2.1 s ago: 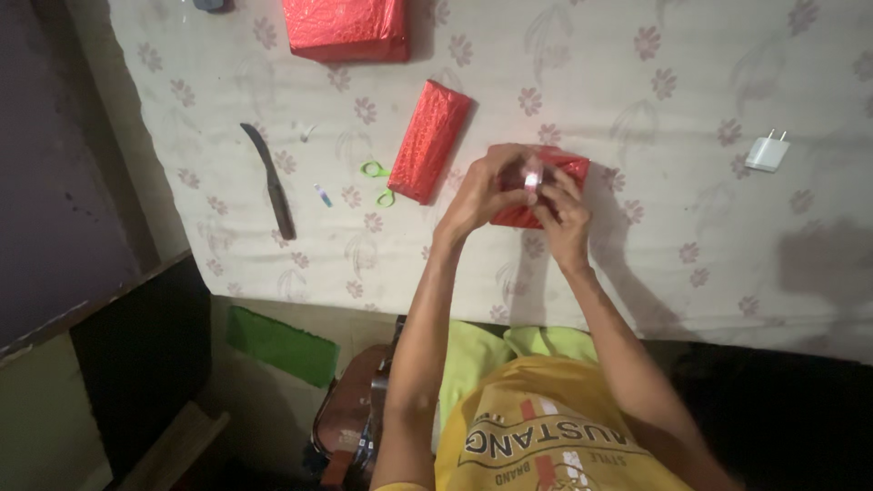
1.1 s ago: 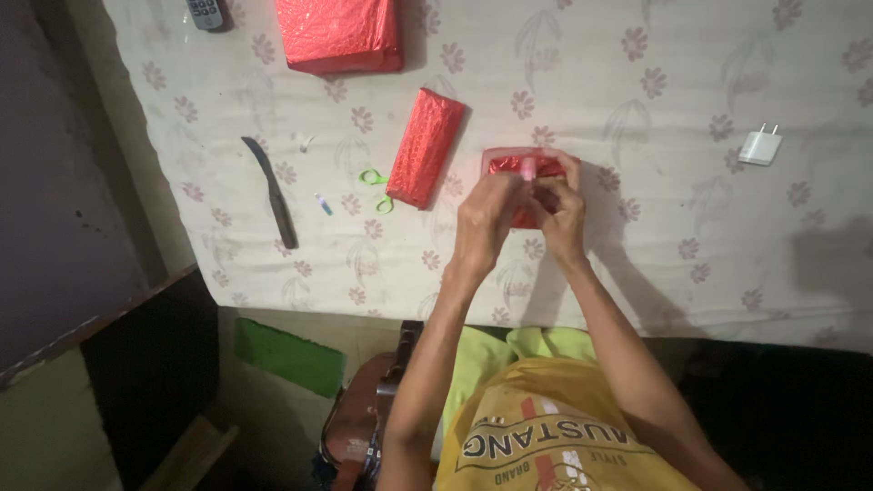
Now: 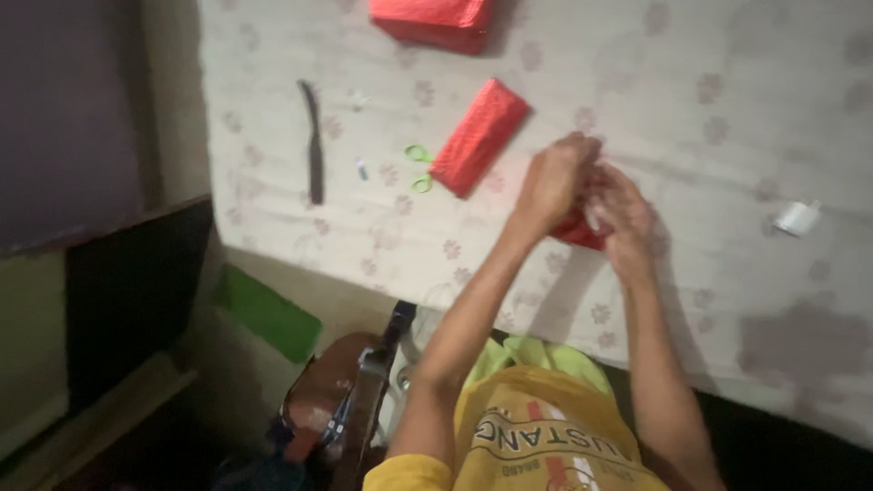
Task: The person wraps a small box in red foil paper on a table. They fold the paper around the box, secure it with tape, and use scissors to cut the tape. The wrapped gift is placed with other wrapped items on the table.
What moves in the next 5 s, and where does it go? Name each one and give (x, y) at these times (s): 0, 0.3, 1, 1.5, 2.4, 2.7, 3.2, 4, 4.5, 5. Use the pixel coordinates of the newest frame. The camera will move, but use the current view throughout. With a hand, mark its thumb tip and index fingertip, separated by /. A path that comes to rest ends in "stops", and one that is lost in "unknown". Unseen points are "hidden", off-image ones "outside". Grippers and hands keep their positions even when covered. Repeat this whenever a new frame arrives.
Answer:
square box wrapped in red foil: (581, 218) (581, 218) (581, 218) (581, 218) (581, 218) (581, 218) (581, 218) (576, 200) stops
small tape roll: (592, 191) (599, 215) (591, 215) (584, 208) (585, 217) (586, 218) (583, 218) (596, 218) hidden hidden
green-handled scissors: (424, 168) (424, 168) (424, 183) (404, 227) (529, 203) (524, 201) (412, 173) (451, 177) stops
left hand: (591, 156)/(596, 143) (419, 168)/(398, 143) (411, 194)/(414, 172) (414, 229)/(406, 213) (513, 219)/(517, 198) (510, 212)/(510, 202) (424, 205)/(429, 152) (564, 205)/(564, 204) (566, 186)/(567, 189) (590, 200)/(591, 199)
right hand: (596, 205)/(604, 168) (601, 202)/(613, 163) (589, 208)/(602, 167) (581, 215)/(591, 172) (568, 225)/(581, 175) (567, 227)/(579, 178) (568, 228)/(578, 179) (603, 208)/(600, 163) (596, 215)/(623, 195) (606, 193)/(616, 196)

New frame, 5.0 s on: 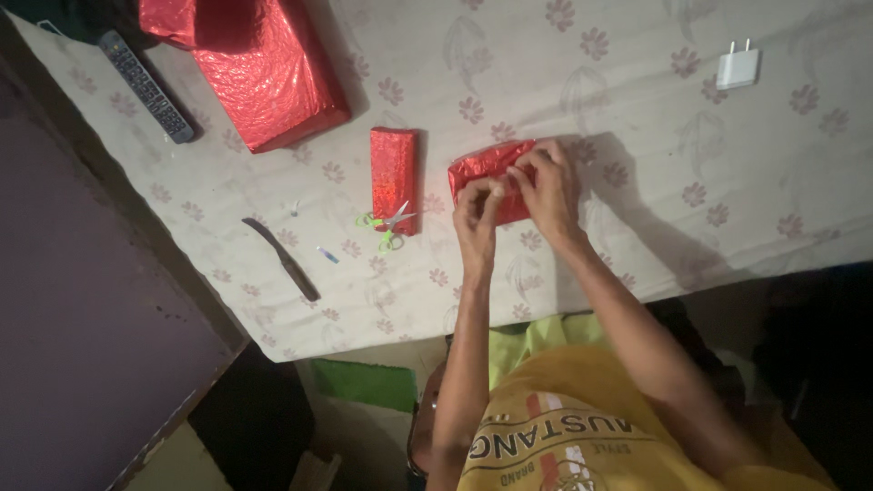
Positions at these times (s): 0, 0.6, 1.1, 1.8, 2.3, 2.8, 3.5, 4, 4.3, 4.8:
square box wrapped in red foil: (495, 183) (492, 180) (494, 186) (504, 178) (521, 165) (500, 149) (316, 68) (326, 60) stops
small tape roll: hidden hidden hidden hidden (600, 130) (624, 138) (592, 118) (570, 104) stops
long flat red foil package: (394, 180) (394, 180) (394, 180) (394, 180) (394, 180) (394, 180) (394, 180) (394, 180) (395, 116) (292, 99)
small red foil gift box: (191, 22) (191, 22) (191, 22) (191, 22) (191, 22) (191, 22) (191, 22) (191, 22) outside outside
left hand: (496, 188)/(498, 186) (496, 172)/(492, 179) (502, 188)/(502, 167) (487, 182)/(486, 161) (500, 192)/(477, 156) (480, 215)/(447, 158) (259, 137)/(233, 123) (308, 145)/(268, 158) (424, 138)/(373, 107) (335, 133)/(254, 120)
right hand: (512, 170)/(522, 168) (510, 169)/(519, 169) (516, 171)/(525, 170) (520, 163)/(537, 141) (577, 139)/(572, 134) (591, 157)/(597, 141) (513, 137)/(530, 108) outside outside outside

